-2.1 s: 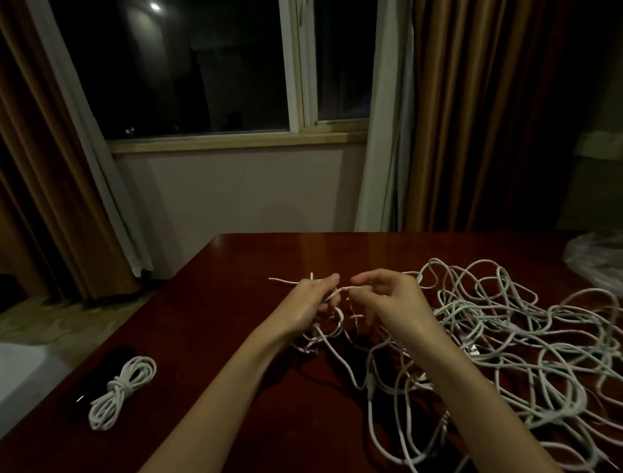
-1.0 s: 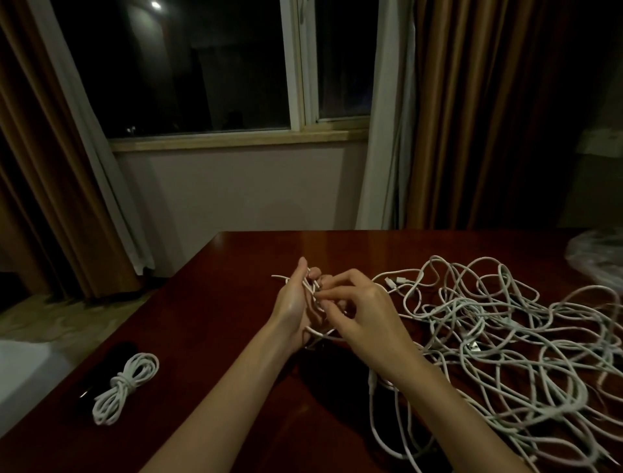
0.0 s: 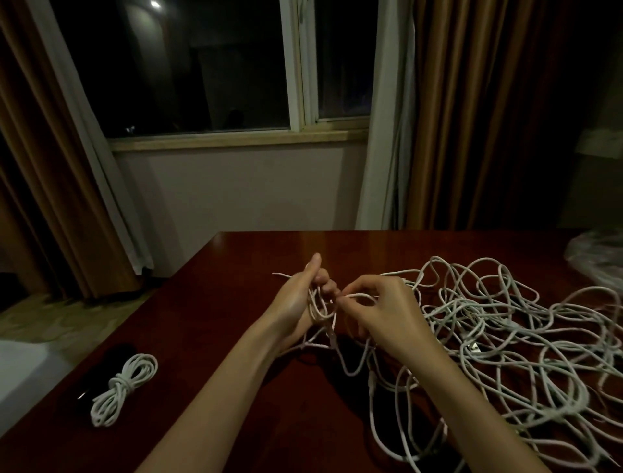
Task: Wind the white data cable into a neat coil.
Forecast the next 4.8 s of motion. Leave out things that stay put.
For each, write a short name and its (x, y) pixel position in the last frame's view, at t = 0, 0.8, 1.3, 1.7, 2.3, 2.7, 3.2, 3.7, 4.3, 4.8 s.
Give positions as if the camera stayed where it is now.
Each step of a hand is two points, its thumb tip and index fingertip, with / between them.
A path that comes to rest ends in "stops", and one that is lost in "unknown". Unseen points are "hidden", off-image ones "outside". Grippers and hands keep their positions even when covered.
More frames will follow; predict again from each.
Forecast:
white data cable: (319, 307) (335, 307) (323, 298) (310, 300) (306, 304) (311, 302) (320, 304) (321, 307) (319, 299) (331, 304)
left hand: (320, 253)/(321, 284) (353, 271)/(343, 306) (344, 261)/(344, 288) (303, 248)/(312, 276) (296, 242)/(301, 270) (317, 250)/(316, 284) (332, 258)/(335, 299) (338, 266)/(337, 302) (329, 256)/(347, 263) (346, 266)/(328, 294)
right hand: (336, 296)/(336, 298) (351, 277)/(354, 274) (335, 284)/(324, 279) (318, 303)/(317, 298) (306, 324)/(311, 323) (323, 310)/(326, 302) (324, 313)/(327, 303) (339, 309)/(337, 298) (341, 284)/(335, 290) (357, 267)/(351, 278)

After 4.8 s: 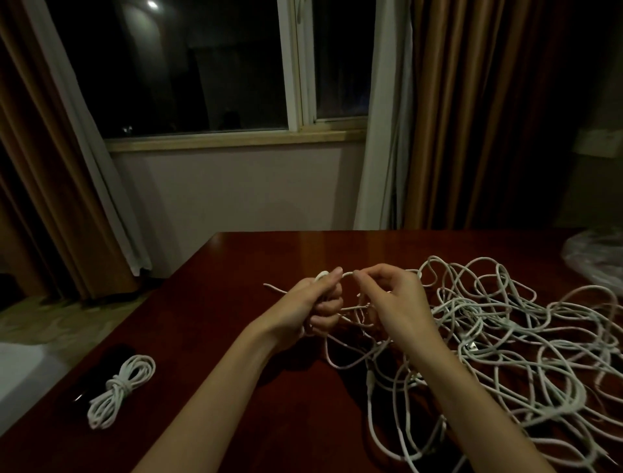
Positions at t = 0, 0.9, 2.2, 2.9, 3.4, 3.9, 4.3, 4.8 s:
white data cable: (329, 304) (303, 294) (329, 312) (313, 295) (332, 300) (318, 295) (298, 291) (305, 295)
left hand: (344, 267)/(327, 295) (300, 246)/(307, 273) (351, 274)/(358, 307) (324, 251)/(312, 286) (352, 264)/(369, 286) (331, 262)/(336, 288) (294, 247)/(301, 275) (316, 251)/(307, 285)
right hand: (355, 267)/(349, 278) (300, 313)/(322, 351) (330, 320)/(344, 303) (339, 288)/(331, 285) (335, 287)/(324, 279) (322, 304)/(315, 298) (316, 305)/(311, 319) (326, 308)/(330, 314)

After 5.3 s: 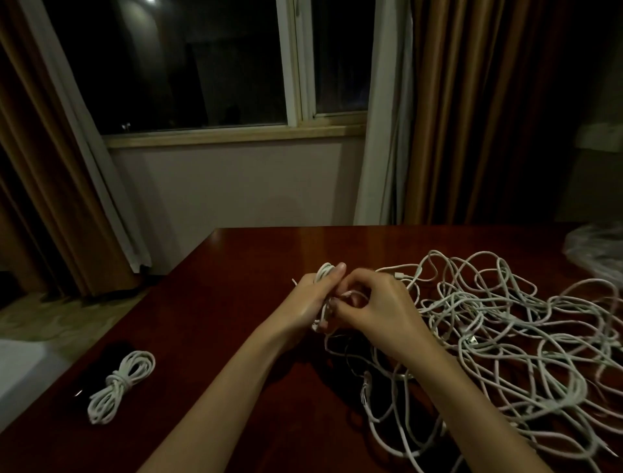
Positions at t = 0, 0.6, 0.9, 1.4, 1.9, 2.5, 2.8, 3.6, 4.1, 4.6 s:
white data cable: (324, 300) (317, 293) (318, 291) (321, 288) (313, 287) (304, 286) (290, 288) (319, 299) (307, 289) (323, 290)
left hand: (348, 264)/(347, 300) (338, 255)/(322, 287) (333, 250)/(323, 285) (344, 247)/(363, 277) (328, 256)/(324, 284) (295, 248)/(305, 275) (296, 245)/(295, 272) (349, 273)/(340, 299) (325, 251)/(314, 282) (352, 259)/(355, 283)
right hand: (333, 299)/(335, 294) (344, 273)/(333, 277) (345, 273)/(338, 278) (327, 280)/(315, 265) (319, 292)/(314, 284) (308, 317)/(314, 322) (319, 311)/(318, 319) (338, 287)/(344, 283) (340, 283)/(337, 275) (327, 285)/(318, 271)

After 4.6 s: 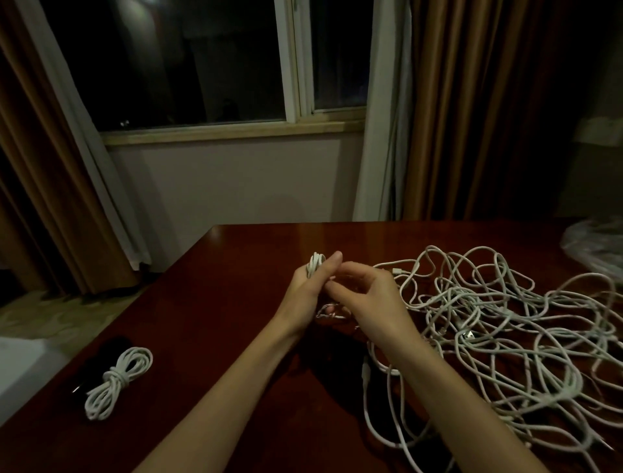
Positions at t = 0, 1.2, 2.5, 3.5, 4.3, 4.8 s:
white data cable: (319, 286) (299, 281) (305, 283) (333, 290) (317, 282) (291, 279)
left hand: (348, 254)/(351, 278) (309, 237)/(310, 271) (324, 248)/(317, 276) (334, 245)/(367, 269) (341, 258)/(343, 276) (281, 243)/(296, 265)
right hand: (324, 280)/(314, 267) (322, 299)/(331, 319) (348, 266)/(342, 271) (343, 257)/(334, 256) (312, 296)/(321, 259) (318, 279)/(315, 266)

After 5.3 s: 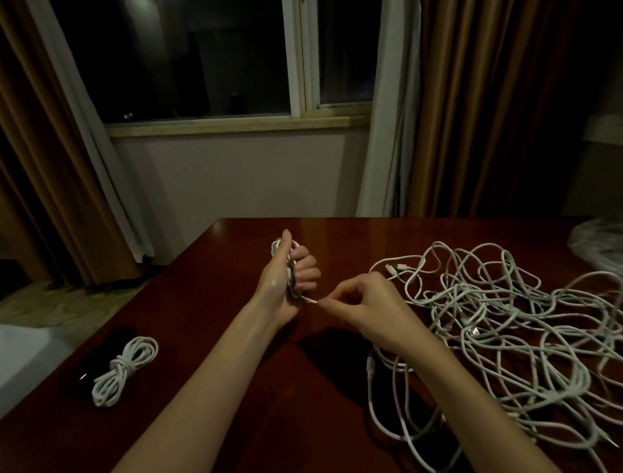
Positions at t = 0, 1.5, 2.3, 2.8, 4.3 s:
white data cable: (290, 270) (345, 292) (351, 294) (317, 276) (331, 272)
left hand: (290, 228)/(295, 259) (369, 308)/(376, 273) (349, 270)/(339, 300) (305, 259)/(301, 283) (325, 257)/(341, 271)
right hand: (314, 300)/(318, 312) (353, 267)/(346, 298) (364, 262)/(373, 290) (309, 289)/(304, 303) (321, 268)/(327, 264)

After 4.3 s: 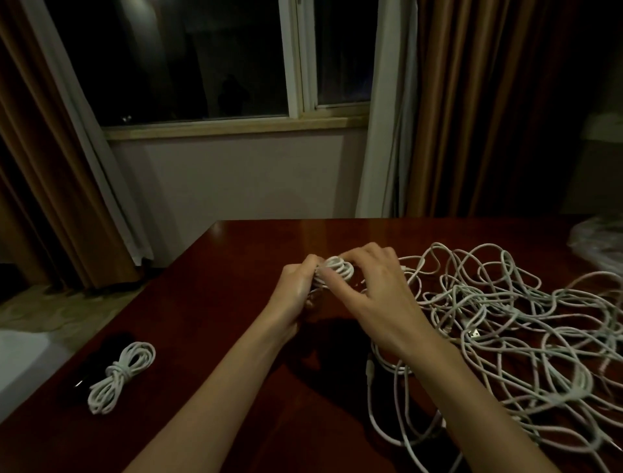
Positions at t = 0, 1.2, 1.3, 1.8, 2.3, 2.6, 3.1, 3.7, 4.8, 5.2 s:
white data cable: (329, 275) (346, 275) (333, 266) (291, 248) (300, 255) (316, 262) (343, 283) (355, 293) (343, 270) (333, 302)
left hand: (323, 259)/(340, 273) (352, 281)/(356, 291) (346, 255)/(354, 292) (297, 231)/(309, 243) (308, 240)/(315, 259) (327, 247)/(331, 275) (360, 286)/(374, 290) (361, 315)/(365, 321) (359, 260)/(385, 267) (352, 247)/(346, 262)
right hand: (318, 271)/(325, 267) (357, 242)/(352, 280) (376, 227)/(365, 251) (329, 279)/(321, 288) (309, 298)/(316, 313) (349, 258)/(351, 273) (355, 269)/(358, 279) (334, 274)/(337, 290) (335, 292)/(334, 303) (332, 321)/(338, 332)

